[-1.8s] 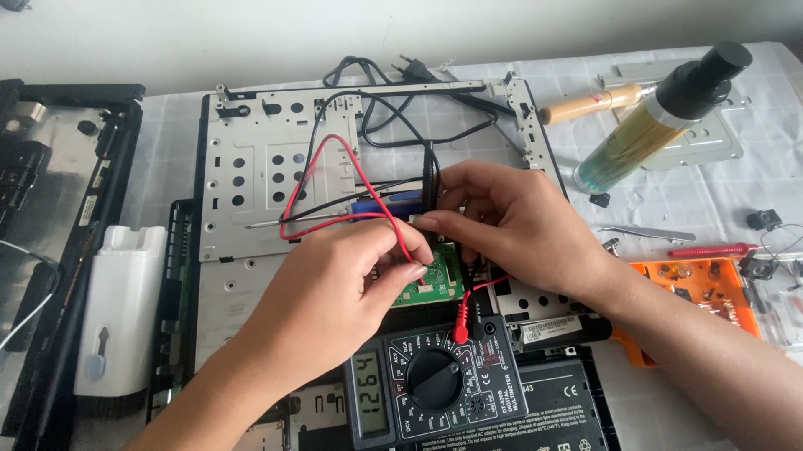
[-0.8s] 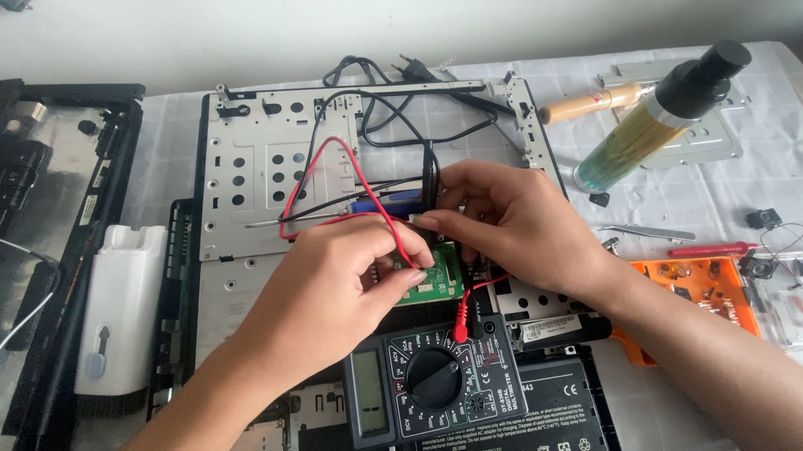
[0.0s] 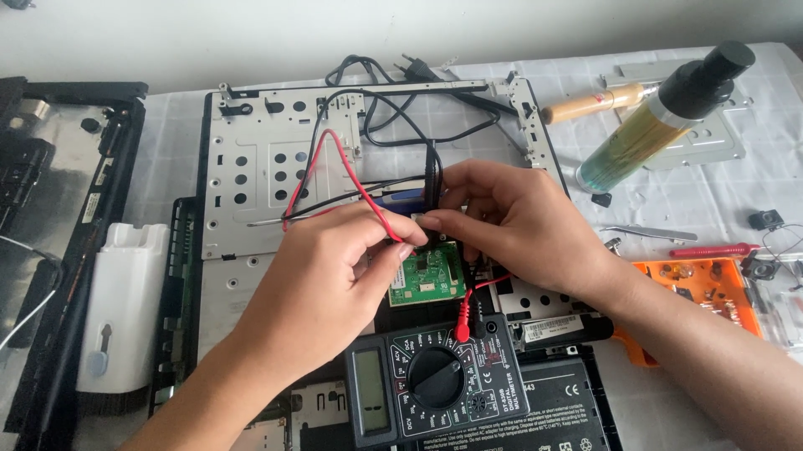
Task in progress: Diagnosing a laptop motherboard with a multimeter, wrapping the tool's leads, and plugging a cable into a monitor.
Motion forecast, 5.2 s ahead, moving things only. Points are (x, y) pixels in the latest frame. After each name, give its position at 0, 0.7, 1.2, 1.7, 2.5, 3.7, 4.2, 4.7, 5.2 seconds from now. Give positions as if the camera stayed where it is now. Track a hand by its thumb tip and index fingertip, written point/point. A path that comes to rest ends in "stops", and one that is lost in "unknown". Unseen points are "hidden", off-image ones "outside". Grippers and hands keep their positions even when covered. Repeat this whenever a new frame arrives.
left hand: (403, 243)/(419, 242) (406, 251)/(414, 251) (403, 246)/(414, 247) (406, 248)/(414, 248) (406, 259)/(409, 256) stops

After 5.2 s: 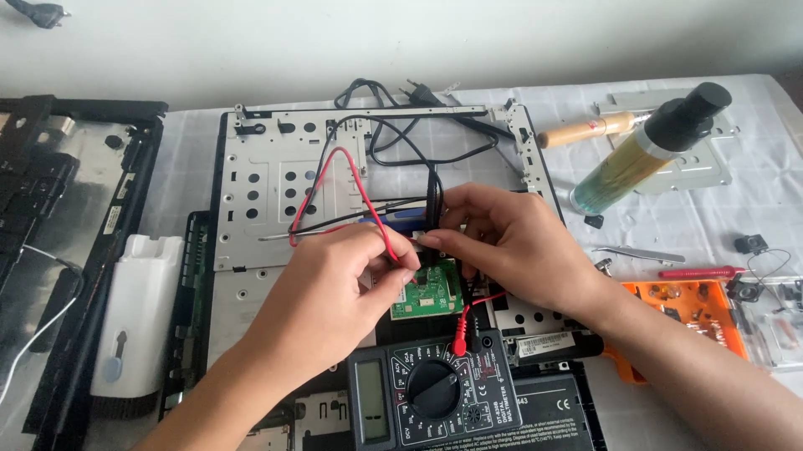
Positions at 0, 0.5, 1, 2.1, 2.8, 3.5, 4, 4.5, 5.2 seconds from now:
red test probe with lead: (390, 252) (390, 251) (390, 251) (391, 253) (392, 254) (393, 259) (393, 262) (394, 263) (402, 268)
left hand: (407, 275)/(413, 272) (403, 270)/(411, 269) (406, 272)/(411, 272) (397, 277)/(405, 278) (399, 277)/(404, 280) (404, 281)/(407, 287) (404, 285)/(406, 291) (401, 283)/(409, 288) (417, 291)/(413, 289)

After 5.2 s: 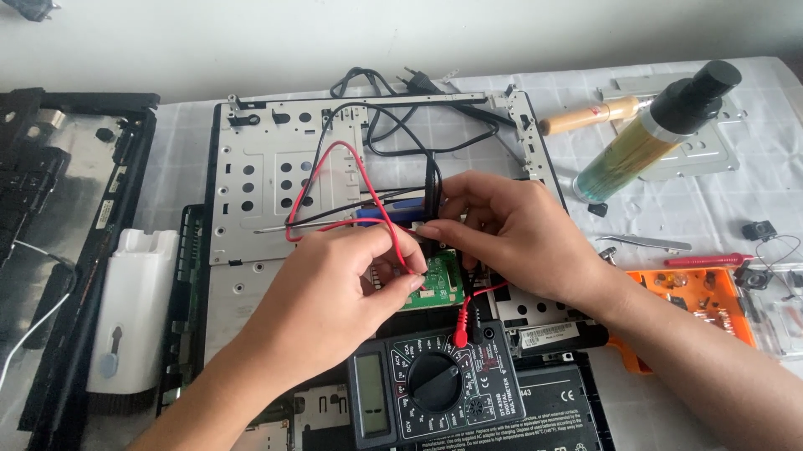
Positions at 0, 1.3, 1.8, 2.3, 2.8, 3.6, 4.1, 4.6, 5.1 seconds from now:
left hand: (417, 283)/(413, 281) (420, 282)/(414, 274) (419, 279)/(408, 270) (420, 278)/(412, 268) (425, 284)/(415, 270) (417, 279)/(408, 271) (422, 279)/(412, 268) (426, 279)/(416, 263) (419, 281)/(412, 270)

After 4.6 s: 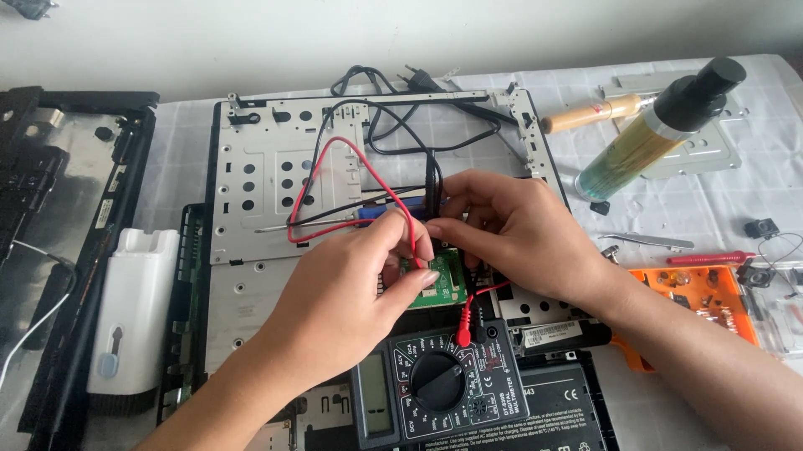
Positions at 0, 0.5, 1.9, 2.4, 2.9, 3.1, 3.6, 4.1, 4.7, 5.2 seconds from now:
left hand: (428, 278)/(418, 262) (421, 280)/(414, 268) (408, 288)/(417, 265) (426, 282)/(418, 269) (422, 284)/(416, 271) (421, 286)/(415, 273) (412, 284)/(409, 274) (410, 284)/(411, 272) (421, 282)/(418, 264) (408, 283)/(417, 260)

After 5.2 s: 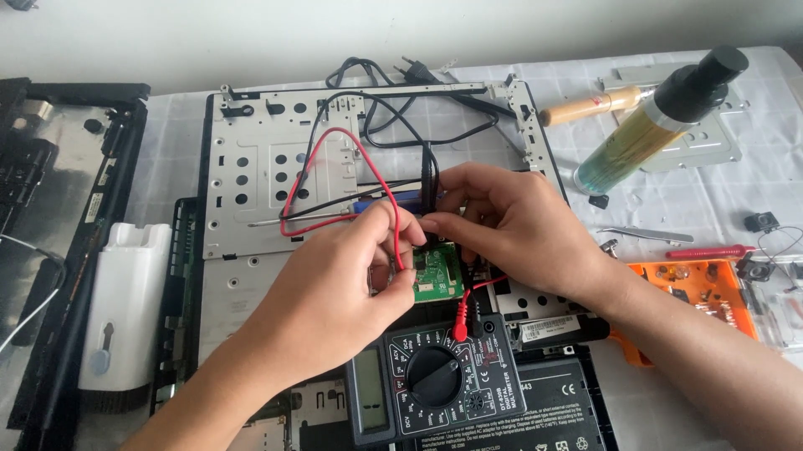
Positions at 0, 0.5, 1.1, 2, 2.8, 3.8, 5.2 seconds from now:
black digital multimeter: (434, 377) (434, 377) (434, 377) (433, 374) (432, 379) (424, 365) (427, 345)
red test probe with lead: (398, 256) (405, 240) (378, 212) (411, 218) stops
black test probe with lead: (427, 194) (427, 194) (435, 181) (466, 198) stops
left hand: (404, 278)/(413, 255) (412, 260)/(411, 233) (354, 228)/(342, 139) (403, 334)/(441, 345) (430, 322)/(450, 377) (451, 388)/(405, 356) (438, 420)/(369, 278)
right hand: (428, 224)/(434, 206) (429, 224)/(435, 204) (447, 199)/(441, 203) (518, 415)/(438, 321) (505, 428)/(472, 356) (499, 424)/(463, 339) (411, 375)/(442, 370)

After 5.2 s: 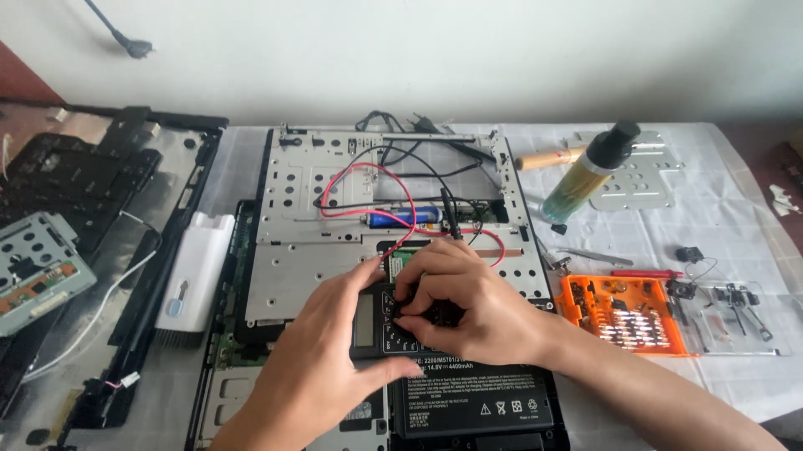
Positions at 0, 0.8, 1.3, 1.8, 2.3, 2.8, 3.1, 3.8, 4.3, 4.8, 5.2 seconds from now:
black digital multimeter: (414, 319) (400, 281) (404, 287) (394, 221) (446, 190) (454, 181) (455, 189) (461, 187) (438, 202) (455, 188) (486, 164)
red test probe with lead: (409, 219) (409, 219) (409, 219) (400, 315) (381, 275) (403, 269) (399, 269) (403, 248) (411, 264) (416, 286) (371, 242)
black test probe with lead: (449, 210) (449, 210) (449, 210) (426, 241) (402, 273) (404, 235) (400, 239) (400, 220) (396, 229) (403, 261) (362, 230)
left hand: (419, 372)/(375, 261) (368, 325)/(365, 217) (366, 324)/(363, 200) (404, 152)/(416, 156) (398, 187)/(370, 175) (428, 248)/(409, 247) (410, 246)/(409, 245) (400, 235)/(403, 241) (403, 239)/(408, 230) (412, 295)/(405, 294) (356, 197)/(412, 196)
right hand: (401, 324)/(422, 322) (521, 262)/(419, 211) (479, 242)/(444, 221) (497, 227)/(466, 178) (472, 211)/(458, 212) (475, 206)/(459, 198) (469, 223)/(479, 188) (481, 213)/(474, 154) (482, 206)/(443, 192) (495, 200)/(462, 175) (551, 155)/(476, 160)

